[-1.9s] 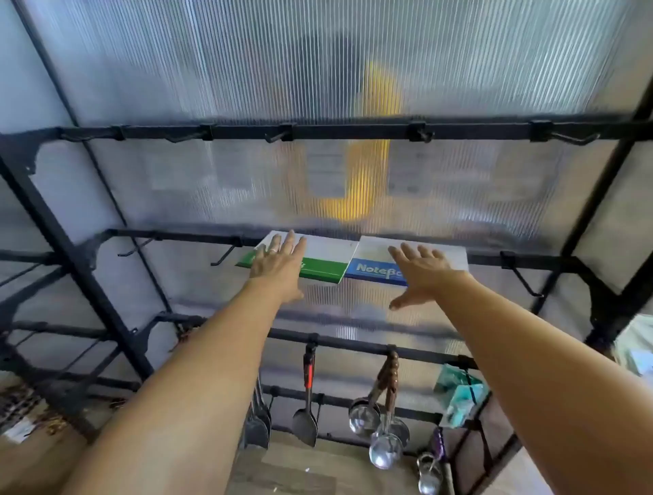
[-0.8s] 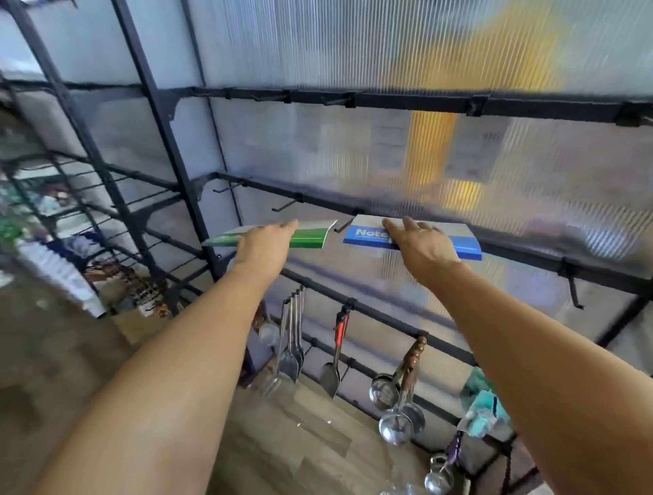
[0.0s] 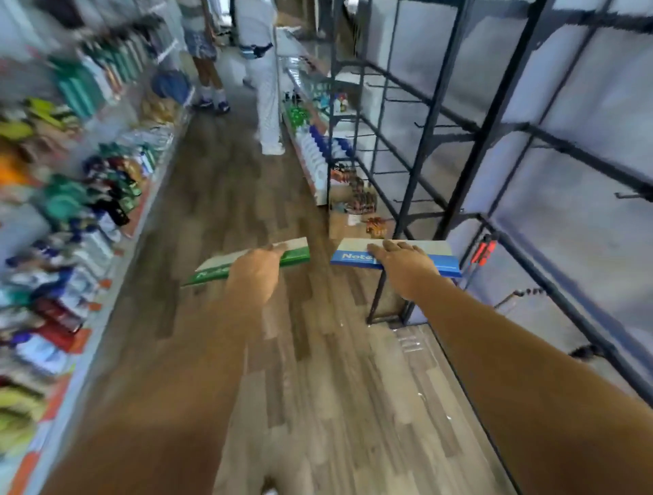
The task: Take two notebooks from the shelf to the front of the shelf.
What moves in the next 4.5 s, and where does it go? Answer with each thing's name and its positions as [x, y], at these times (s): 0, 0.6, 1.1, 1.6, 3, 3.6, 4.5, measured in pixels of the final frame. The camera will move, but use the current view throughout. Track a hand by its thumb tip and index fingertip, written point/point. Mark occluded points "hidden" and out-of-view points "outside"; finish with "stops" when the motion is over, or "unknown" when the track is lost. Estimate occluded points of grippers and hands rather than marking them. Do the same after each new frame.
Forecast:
green and white notebook: [251, 261] [132, 257] [142, 189] [132, 159] [57, 73] outside outside
blue and white notebook: [396, 256] [245, 224] [232, 158] [208, 132] [123, 66] [63, 32] [14, 40]
left hand: [268, 260]/[288, 236] [149, 257]/[161, 239] [155, 184]/[161, 175] [142, 151]/[148, 146] [64, 70]/[65, 60] [3, 39]/outside outside
right hand: [396, 268]/[373, 241] [243, 233]/[228, 220] [228, 166]/[214, 157] [206, 140]/[193, 132] [123, 69]/[109, 64] [69, 44]/[45, 24] [7, 36]/outside

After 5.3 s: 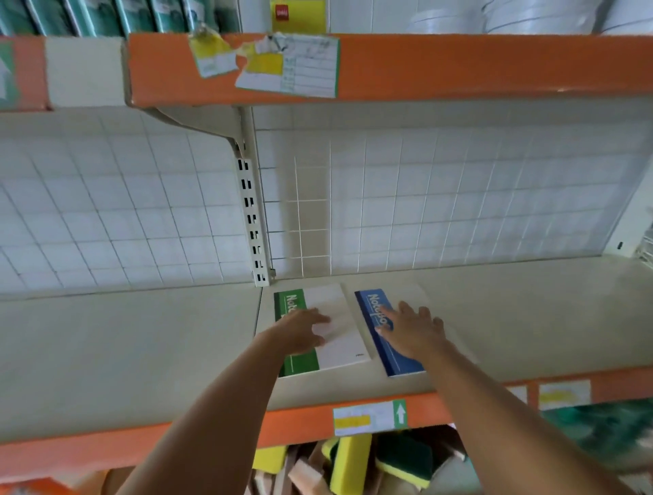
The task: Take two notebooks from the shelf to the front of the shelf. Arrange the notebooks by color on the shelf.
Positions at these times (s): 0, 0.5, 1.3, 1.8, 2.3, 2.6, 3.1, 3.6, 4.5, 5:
green and white notebook: [319, 329] [310, 314] [308, 312] [316, 311] stops
blue and white notebook: [413, 329] [395, 312] [393, 308] [382, 298] stops
left hand: [323, 339]/[330, 314] [329, 331]/[319, 304] [331, 317]/[314, 297] [367, 300]/[356, 285] [545, 324]/[521, 304] outside outside outside outside outside
right hand: [378, 324]/[382, 302] [364, 308]/[370, 287] [358, 305]/[369, 285] [407, 313]/[419, 291] [650, 369]/outside outside outside outside outside outside

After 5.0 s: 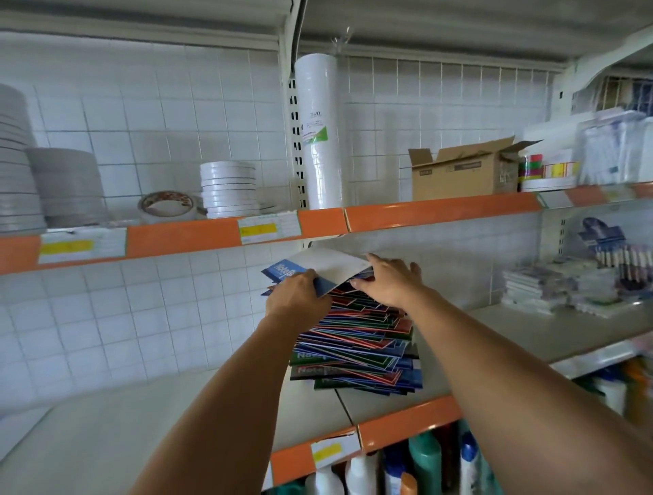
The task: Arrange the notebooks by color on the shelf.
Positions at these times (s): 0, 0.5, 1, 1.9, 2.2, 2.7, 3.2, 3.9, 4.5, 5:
blue and white notebook: [316, 269] [308, 271] [279, 286] [27, 446] outside outside outside outside outside outside
blue and white notebook: hidden [373, 266] [357, 270] [225, 327] [161, 393] [124, 408] [116, 389] [51, 428] [52, 445] [54, 443]
left hand: [323, 293]/[317, 281] [312, 282]/[308, 270] [262, 304]/[274, 277] outside/[35, 420] outside outside outside outside outside outside
right hand: [350, 278]/[369, 251] [351, 279]/[366, 268] [365, 286]/[360, 276] [204, 366]/[158, 343] [97, 445]/[47, 420] [32, 457]/[1, 437] [32, 420]/[10, 403] outside outside outside

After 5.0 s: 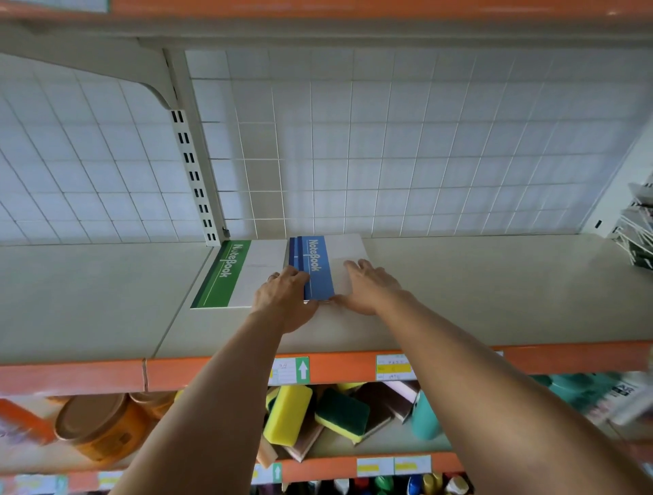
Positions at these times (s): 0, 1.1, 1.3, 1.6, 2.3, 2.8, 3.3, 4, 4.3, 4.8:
left hand: [318, 296]/[307, 273] [556, 287]/[532, 280] outside outside outside outside outside outside outside outside
right hand: [329, 297]/[346, 260] outside outside outside outside outside outside outside outside outside

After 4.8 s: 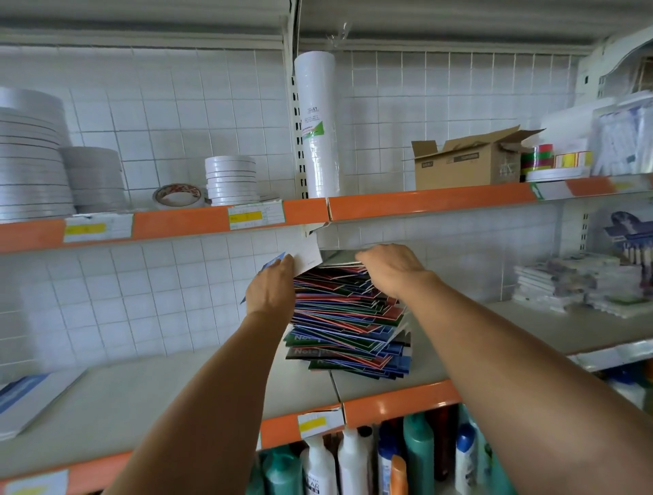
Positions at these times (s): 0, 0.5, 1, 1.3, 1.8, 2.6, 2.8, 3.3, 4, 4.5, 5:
blue and white notebook: [286, 265] [205, 307] [59, 405] outside outside outside outside [7, 401] [2, 404] outside outside
green and white notebook: [362, 258] [304, 267] [196, 362] [130, 394] [43, 418] [84, 368] [99, 367] [118, 358] [106, 366] [7, 383] outside
left hand: [277, 279]/[288, 258] [181, 332]/[198, 302] [9, 452]/[39, 412] outside outside outside outside outside outside outside outside
right hand: [382, 260]/[362, 256] [306, 278]/[272, 262] [183, 378]/[161, 364] [96, 422]/[71, 405] outside [15, 384]/[11, 367] [31, 385]/[30, 364] [57, 373]/[55, 348] [49, 380]/[45, 357] outside outside

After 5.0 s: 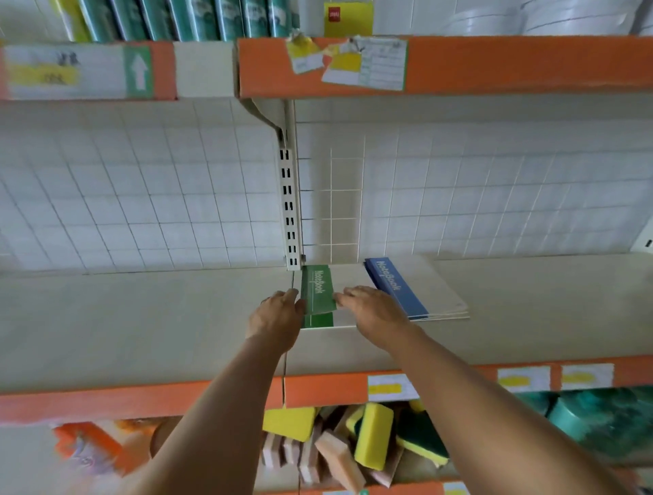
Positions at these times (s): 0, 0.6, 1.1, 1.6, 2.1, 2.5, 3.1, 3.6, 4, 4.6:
green and white notebook: [342, 289] [339, 293] [322, 295] [322, 295] [322, 295] [322, 295] [322, 295] [322, 295] hidden hidden
left hand: [300, 293]/[296, 291] [351, 303]/[335, 289] [431, 324]/[406, 283] [393, 300]/[386, 283] [394, 310]/[370, 287] [415, 316]/[393, 290] [459, 290]/[437, 282] outside/[650, 297] outside outside
right hand: [366, 305]/[332, 288] [382, 294]/[386, 285] [430, 285]/[435, 268] [429, 314]/[432, 291] [427, 314]/[433, 295] [427, 315]/[429, 292] [503, 313]/[512, 294] outside outside outside

